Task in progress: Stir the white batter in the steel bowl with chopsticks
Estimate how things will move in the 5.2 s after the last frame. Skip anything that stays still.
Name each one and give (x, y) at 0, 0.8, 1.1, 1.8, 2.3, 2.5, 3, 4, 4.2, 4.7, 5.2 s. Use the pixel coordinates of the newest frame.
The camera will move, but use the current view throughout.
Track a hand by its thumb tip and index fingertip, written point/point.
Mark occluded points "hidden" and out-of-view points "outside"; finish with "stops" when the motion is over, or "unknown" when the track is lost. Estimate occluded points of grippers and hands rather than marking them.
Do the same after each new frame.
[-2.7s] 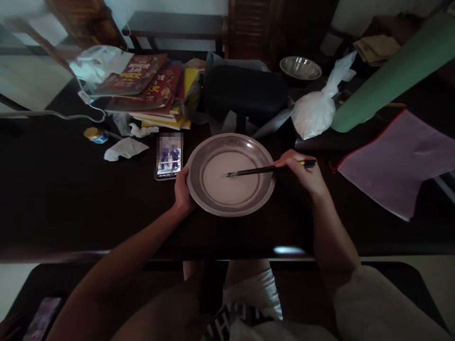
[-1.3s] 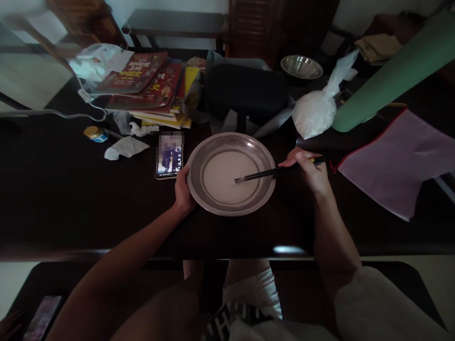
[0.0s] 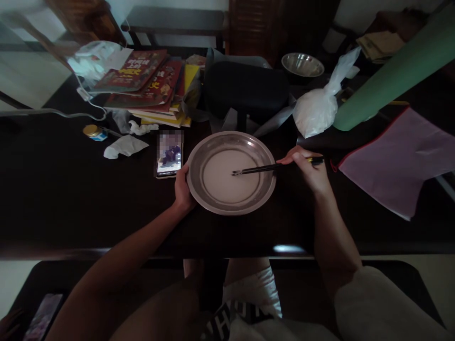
pair of black chopsticks: (278, 167) (272, 174) (270, 175) (268, 175) (280, 169) (271, 171) (277, 172) (279, 171) (273, 166) (276, 173) (275, 166)
right hand: (290, 155)/(281, 164) (286, 160)/(278, 170) (286, 159)/(278, 170) (283, 162)/(275, 171) (291, 155)/(281, 165) (285, 159)/(277, 168) (289, 156)/(280, 168) stops

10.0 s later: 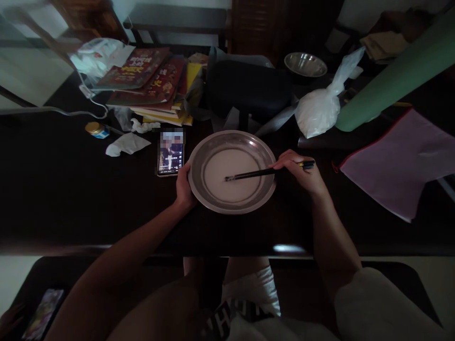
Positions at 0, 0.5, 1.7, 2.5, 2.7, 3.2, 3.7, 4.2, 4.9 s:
pair of black chopsticks: (270, 170) (284, 170) (271, 169) (283, 168) (271, 170) (284, 169) (273, 168) (283, 170) (280, 172)
right hand: (286, 161)/(277, 168) (294, 154)/(284, 165) (285, 161)/(277, 167) (295, 154)/(283, 164) (288, 160)/(278, 167) (296, 153)/(284, 162) (288, 160)/(278, 165) (294, 153)/(282, 165) (292, 155)/(280, 166)

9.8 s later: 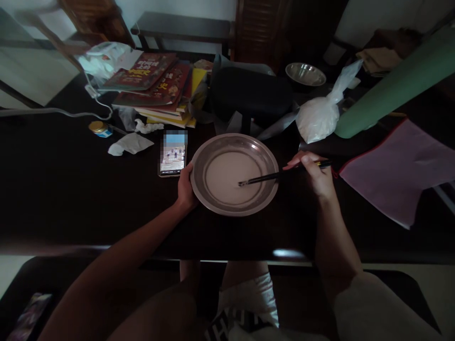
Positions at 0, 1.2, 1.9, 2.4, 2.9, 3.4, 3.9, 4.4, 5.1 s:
pair of black chopsticks: (285, 173) (281, 169) (284, 170) (273, 172) (283, 173) (273, 173) (282, 174) (271, 172) (270, 174)
right hand: (296, 157)/(286, 167) (294, 158)/(283, 165) (297, 156)/(285, 164) (290, 162)/(281, 169) (294, 158)/(283, 166) (289, 162)/(279, 170) (294, 158)/(283, 166) (287, 163)/(277, 170) (287, 164)/(278, 171)

